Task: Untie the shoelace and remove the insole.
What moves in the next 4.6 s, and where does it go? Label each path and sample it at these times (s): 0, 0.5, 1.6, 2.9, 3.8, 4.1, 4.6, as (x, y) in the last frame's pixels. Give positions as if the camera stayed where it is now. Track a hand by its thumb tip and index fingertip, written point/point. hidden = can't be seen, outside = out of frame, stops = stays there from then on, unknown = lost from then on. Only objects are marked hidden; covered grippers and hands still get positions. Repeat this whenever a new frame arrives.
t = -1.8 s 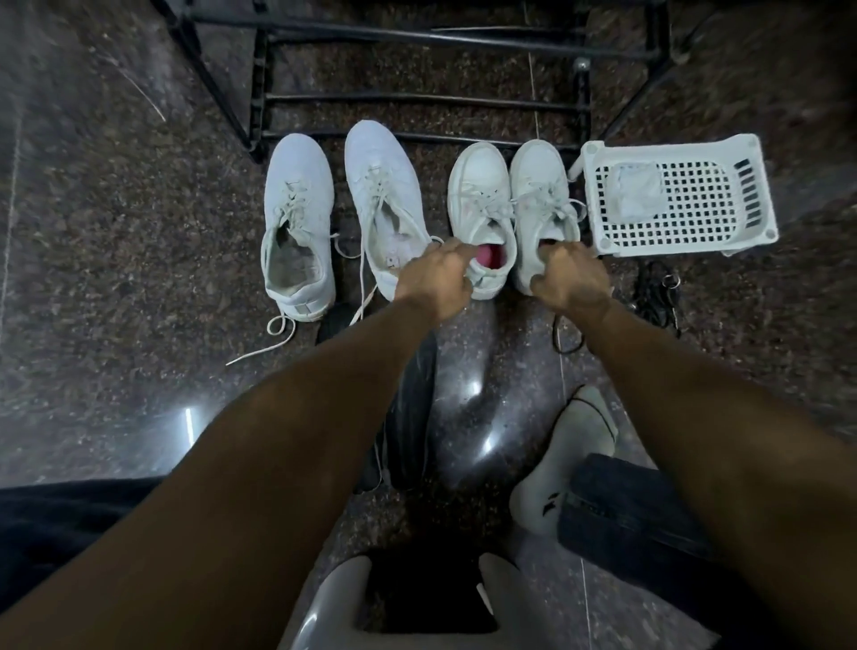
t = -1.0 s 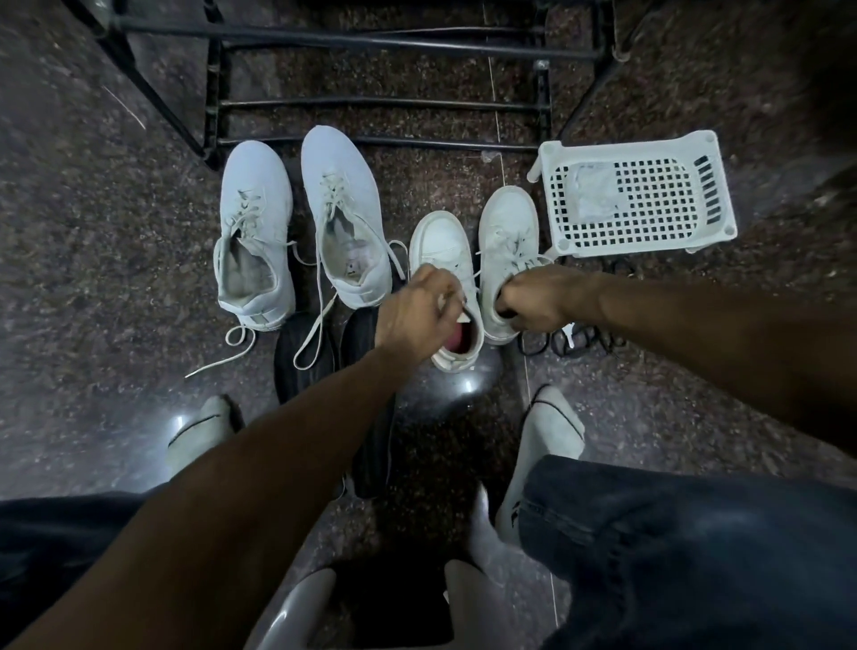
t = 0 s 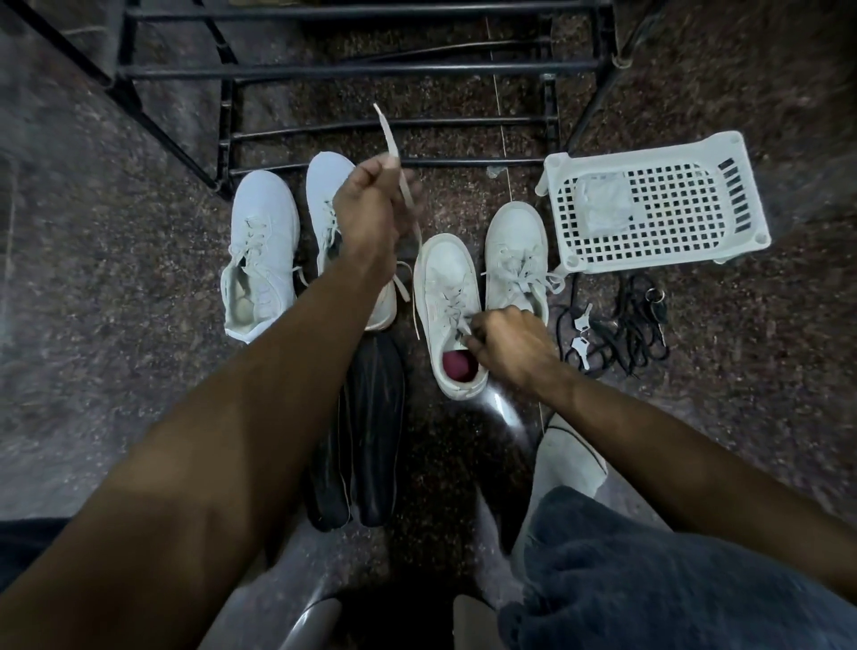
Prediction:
left hand: (398, 172)/(401, 169) (457, 330)/(458, 330) (455, 346)/(446, 327) (452, 340)/(443, 325) (446, 347)/(434, 341) (447, 345)/(432, 341) (440, 355)/(448, 337)
right hand: (462, 333)/(473, 333) (469, 341)/(475, 333) (465, 345)/(479, 345) (464, 330)/(479, 324) (491, 322)/(477, 305) (452, 337)/(477, 319) (482, 335)/(496, 338)

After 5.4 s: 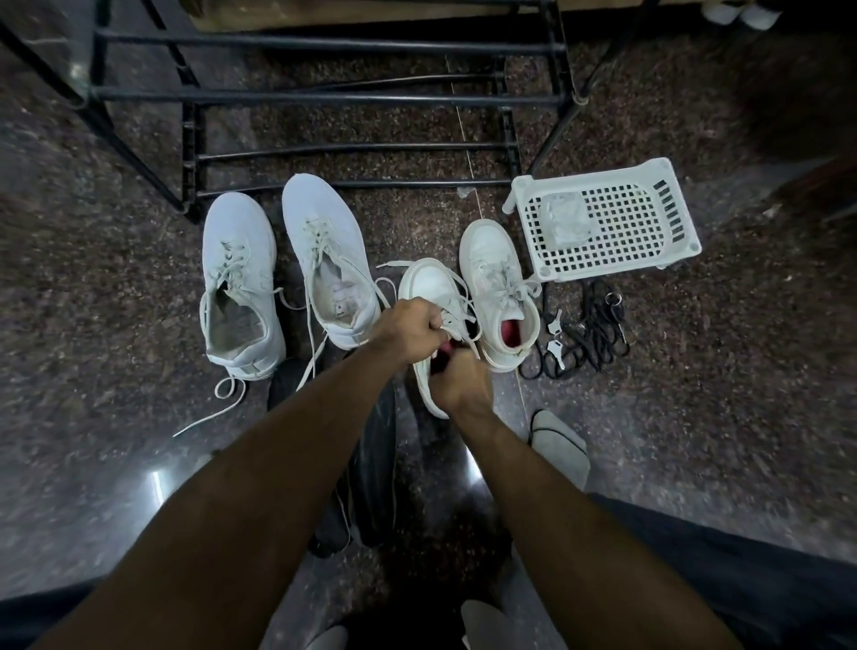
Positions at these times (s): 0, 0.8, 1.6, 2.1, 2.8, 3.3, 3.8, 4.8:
cream sneaker: (438, 332) (434, 330) (430, 328) (432, 331) (429, 334) (428, 321) (421, 282) (422, 258)
cream sneaker: (498, 295) (498, 295) (498, 295) (498, 295) (498, 295) (498, 295) (498, 295) (489, 353)
pink insole: (445, 351) hidden hidden hidden (471, 439) (436, 478) (438, 449) (438, 449)
pink insole: (510, 332) (510, 332) (510, 332) (510, 332) (510, 332) (510, 332) (510, 332) (492, 401)
left hand: (443, 336)/(437, 339) (447, 335)/(443, 337) (451, 334)/(443, 340) (453, 335)/(445, 340) (454, 345)/(445, 344) (437, 315)/(435, 313) (430, 304)/(412, 269) (493, 355)/(494, 354)
right hand: (441, 369)/(443, 362) (450, 355)/(455, 354) (452, 354)/(458, 348) (450, 355)/(455, 351) (494, 490)/(490, 469) (457, 516)/(454, 484) (489, 418)/(494, 398) (476, 422)/(485, 420)

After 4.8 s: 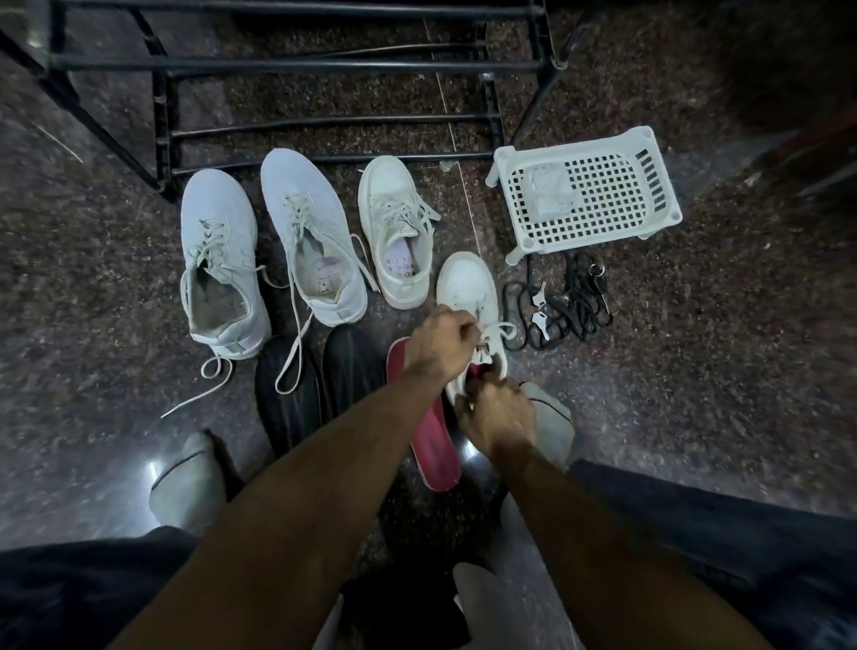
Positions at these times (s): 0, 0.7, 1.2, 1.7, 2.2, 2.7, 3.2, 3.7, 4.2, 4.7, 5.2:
cream sneaker: (473, 324) (473, 332) (471, 331) (482, 347) (485, 346) (483, 345) (484, 342) (483, 340) stops
pink insole: (477, 371) (474, 375) (470, 380) (479, 392) (485, 391) (482, 390) (483, 386) (482, 385) (481, 371) hidden hidden
left hand: (477, 326)/(478, 326) (501, 206)/(504, 199) (463, 354)/(476, 345) (478, 351)/(484, 354) (437, 273)/(442, 269) (457, 307)/(443, 277) (466, 356)/(467, 339) (468, 372)/(473, 347) (481, 337)/(471, 347) (481, 344)/(475, 351) (477, 344)/(476, 342)
right hand: (462, 392)/(471, 390) (460, 397)/(467, 400) (488, 356)/(485, 341) (517, 354)/(510, 357) (534, 325)/(539, 304) (511, 347)/(532, 325) (524, 368)/(529, 353) (514, 367)/(522, 357) (515, 358)/(525, 354) (463, 358)/(489, 357) (463, 357)/(488, 355)

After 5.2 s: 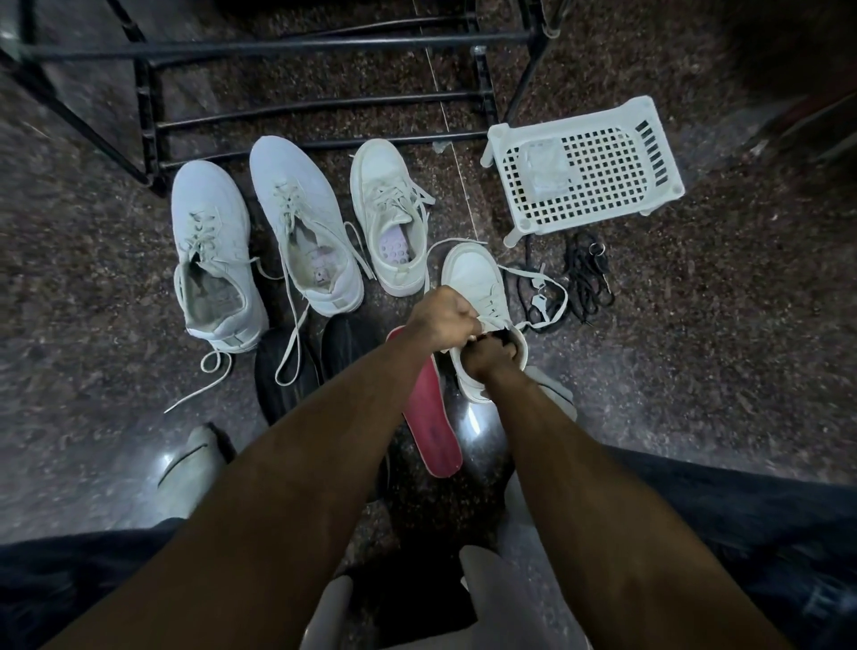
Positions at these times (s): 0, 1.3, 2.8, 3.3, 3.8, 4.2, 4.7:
cream sneaker: (481, 319) (481, 319) (462, 262) (460, 261) (460, 261) (460, 261) (461, 199)
pink insole: (426, 405) (426, 405) (426, 405) (425, 410) (399, 402) stops
pink insole: hidden (485, 343) (488, 399) (468, 409) (448, 385) stops
left hand: (476, 329)/(475, 327) (479, 330)/(476, 325) (455, 278)/(452, 249) (415, 338)/(405, 326) (394, 420)/(406, 377) (392, 324)/(401, 284) (391, 281)/(411, 244)
right hand: (463, 343)/(488, 340) (474, 345)/(475, 349) (517, 397)/(519, 405) (486, 417)/(483, 422) (459, 397)/(460, 398) (461, 337)/(465, 304) (464, 248)/(465, 235)

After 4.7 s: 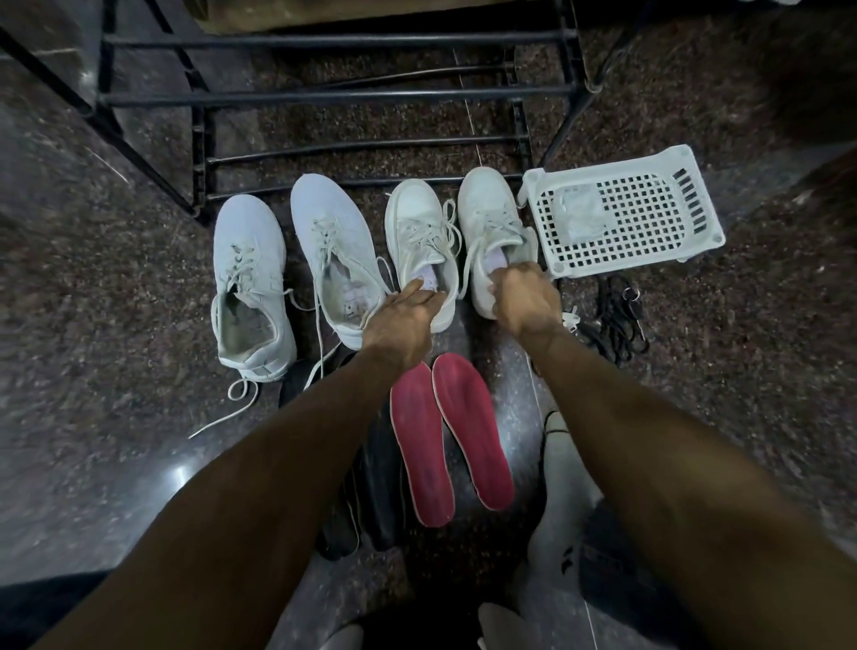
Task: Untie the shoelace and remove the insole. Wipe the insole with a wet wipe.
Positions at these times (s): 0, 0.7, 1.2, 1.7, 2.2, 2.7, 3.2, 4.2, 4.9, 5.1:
pink insole: (422, 442) (428, 446) (437, 441) (438, 434) (450, 440) stops
pink insole: (473, 430) (480, 417) (480, 415) (489, 410) stops
black insole: (305, 389) (305, 389) (305, 389) (305, 389) (321, 474) (315, 460) (311, 445) (309, 374) stops
black insole: (376, 462) (376, 462) (376, 462) (368, 475) (364, 472) (365, 472) (363, 469) (417, 564) stops
white wet wipe: (580, 213) (580, 213) (580, 213) (580, 213) (580, 213) (580, 213) (580, 213) (580, 213) (582, 209) (599, 202)
white shoelace: (320, 359) (320, 359) (320, 359) (320, 359) (326, 353) (282, 239) (297, 278) stops
left hand: (421, 319)/(443, 283) (415, 436)/(413, 390) (405, 417)/(408, 369) (380, 408)/(382, 399) (337, 361)/(331, 356) (269, 253)/(268, 243) (308, 438)/(278, 434) (487, 289)/(496, 273) (542, 283)/(560, 252) (558, 260)/(571, 237)
right hand: (496, 290)/(497, 276) (459, 431)/(492, 394) (459, 436)/(494, 386) (444, 424)/(446, 414) (379, 459)/(389, 438) (384, 467)/(390, 447) (393, 447)/(406, 427) (582, 262)/(592, 266) (603, 189)/(600, 188) (611, 193)/(624, 181)

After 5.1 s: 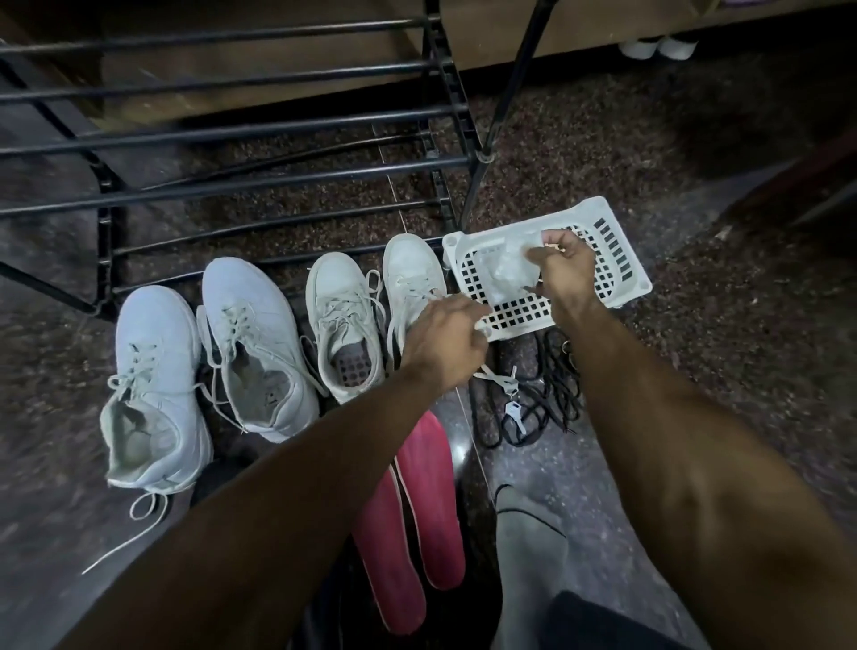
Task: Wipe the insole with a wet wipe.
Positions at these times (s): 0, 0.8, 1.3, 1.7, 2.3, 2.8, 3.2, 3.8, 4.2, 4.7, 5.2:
black insole: (221, 478) (244, 559) (273, 586) (251, 591) outside outside outside outside outside outside outside
white wet wipe: (514, 264) (343, 534) (287, 544) (261, 528) outside outside outside outside outside outside outside
left hand: (478, 329)/(490, 303) (236, 563)/(186, 579) (234, 584)/(242, 564) (177, 561)/(267, 520) (99, 609)/(222, 623) outside outside outside outside outside outside
right hand: (525, 254)/(534, 243) (341, 540)/(337, 535) (286, 548)/(272, 550) (256, 528)/(243, 534) outside/(151, 640) outside outside outside outside outside outside

